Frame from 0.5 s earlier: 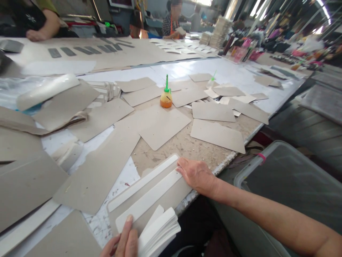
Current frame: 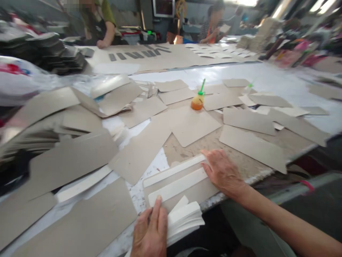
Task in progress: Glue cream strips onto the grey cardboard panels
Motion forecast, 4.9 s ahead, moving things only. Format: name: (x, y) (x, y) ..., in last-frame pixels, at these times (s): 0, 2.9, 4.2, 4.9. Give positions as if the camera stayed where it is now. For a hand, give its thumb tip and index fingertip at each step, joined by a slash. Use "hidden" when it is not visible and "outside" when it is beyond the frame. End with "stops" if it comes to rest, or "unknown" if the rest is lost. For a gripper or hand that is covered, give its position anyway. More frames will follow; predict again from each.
bundle of cream strips: (179, 221) (164, 241) (191, 240) (156, 247)
grey cardboard panel: (74, 158) (62, 160) (186, 187) (180, 187)
wide cream strip: (178, 186) (168, 191) hidden hidden
left hand: (152, 229)/(164, 209) (144, 250)/(145, 227) (187, 244)/(190, 240) (176, 244)/(180, 254)
right hand: (202, 163)/(200, 151) (86, 137)/(90, 135) (213, 164)/(213, 162) (162, 225)/(165, 232)

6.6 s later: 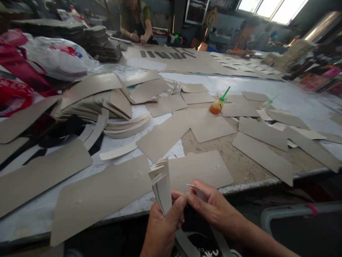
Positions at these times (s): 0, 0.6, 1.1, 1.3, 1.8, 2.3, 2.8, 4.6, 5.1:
bundle of cream strips: (165, 200) (181, 205) (177, 194) (178, 192) (178, 191) (179, 189) (180, 189) hidden hidden
narrow cream strip: (214, 228) (208, 175) (192, 165) (194, 163) (194, 163) (193, 162) (194, 161) (186, 161) (185, 161)
left hand: (188, 195)/(187, 203) (161, 206)/(175, 185) (161, 191)/(171, 177) (164, 188)/(171, 176) (165, 188)/(172, 176) stops
right hand: (189, 195)/(195, 205) (187, 166)/(190, 172) (173, 164)/(178, 167) (172, 163)/(178, 167) (173, 163)/(178, 167) (171, 162)/(176, 166) (172, 161)/(177, 165) (214, 152)/(217, 151) (215, 151)/(219, 150)

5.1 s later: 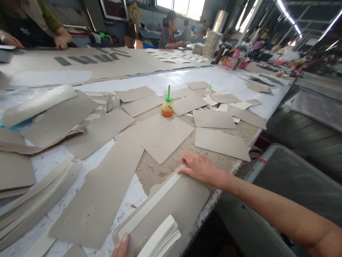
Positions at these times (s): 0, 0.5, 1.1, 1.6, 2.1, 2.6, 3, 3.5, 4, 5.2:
bundle of cream strips: hidden (156, 253) (176, 243) (172, 236) (171, 234) (171, 237) outside outside outside outside
narrow cream strip: (151, 203) (155, 202) (157, 203) (152, 211) stops
right hand: (181, 169)/(184, 164) (196, 177)/(188, 172) (197, 183)/(188, 177) (196, 181)/(188, 176) (196, 181)/(188, 176) (195, 179)/(188, 176) (179, 179)/(171, 178) (178, 180)/(171, 182) (158, 210)/(148, 209) (121, 235)/(116, 237)

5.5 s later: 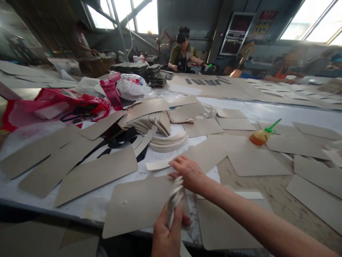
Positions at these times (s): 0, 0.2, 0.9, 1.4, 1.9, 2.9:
bundle of cream strips: (175, 203) (153, 213) (151, 218) outside outside outside
wide cream strip: (159, 165) (156, 162) (153, 151) (226, 210) (233, 215) (234, 216)
left hand: (180, 205)/(181, 198) (167, 200)/(170, 202) (165, 206)/(165, 209) (206, 254)/(217, 238) (207, 241)/(219, 227) (207, 241)/(219, 227)
right hand: (173, 172)/(172, 167) (165, 167)/(165, 168) (153, 152)/(156, 156) (219, 206)/(232, 215) (223, 212)/(228, 216) (222, 213)/(224, 213)

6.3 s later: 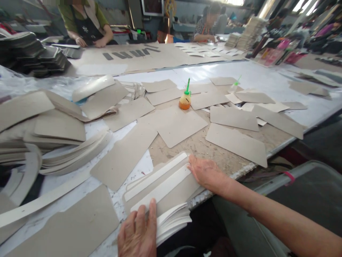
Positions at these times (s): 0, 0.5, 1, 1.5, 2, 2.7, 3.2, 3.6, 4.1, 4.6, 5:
bundle of cream strips: hidden (171, 234) (169, 234) (169, 241) outside outside (112, 248) (136, 217) (144, 213) (149, 217) (147, 216)
grey cardboard panel: (163, 187) (163, 187) (163, 187) (166, 192) (159, 202) (158, 209) (166, 199) (170, 192) (177, 189) stops
wide cream strip: (162, 189) (160, 193) (158, 195) (161, 198) stops
right hand: (190, 166)/(191, 165) (190, 167)/(193, 168) (194, 168)/(194, 167) (192, 168)/(197, 168) (196, 176)/(204, 169) (195, 174)/(202, 169) (197, 168)/(203, 166) (194, 168)/(198, 165) (167, 158)/(165, 153) (138, 156)/(132, 156) (130, 152)/(132, 152)

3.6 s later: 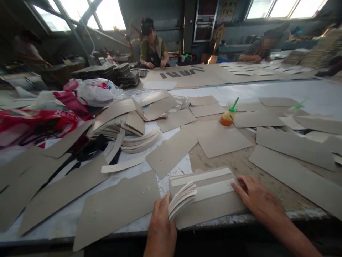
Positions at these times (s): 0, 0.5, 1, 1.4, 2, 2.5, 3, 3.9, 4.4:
bundle of cream strips: (178, 203) (183, 204) (186, 210) (186, 208) (184, 208) (184, 217) (166, 240) (179, 224) (187, 226)
grey cardboard panel: (171, 152) (171, 152) (171, 152) (168, 149) (170, 147) (177, 150) (213, 196) (208, 193) (208, 193)
narrow cream strip: hidden hidden hidden hidden hidden hidden hidden (183, 213) (204, 229)
left hand: (168, 210)/(172, 193) (169, 214)/(176, 195) (172, 220)/(177, 200) (168, 220)/(178, 201) (168, 219)/(178, 203) (171, 223)/(179, 210) (169, 216)/(176, 212) (190, 220)/(192, 220) (204, 241)/(201, 245)
right hand: (234, 184)/(238, 183) (208, 164)/(206, 160) (181, 156)/(175, 154) (176, 150)/(176, 151) (176, 156)/(174, 156) (184, 152)/(181, 151) (215, 216)/(209, 216) (181, 211)/(184, 213) (209, 207)/(199, 203)

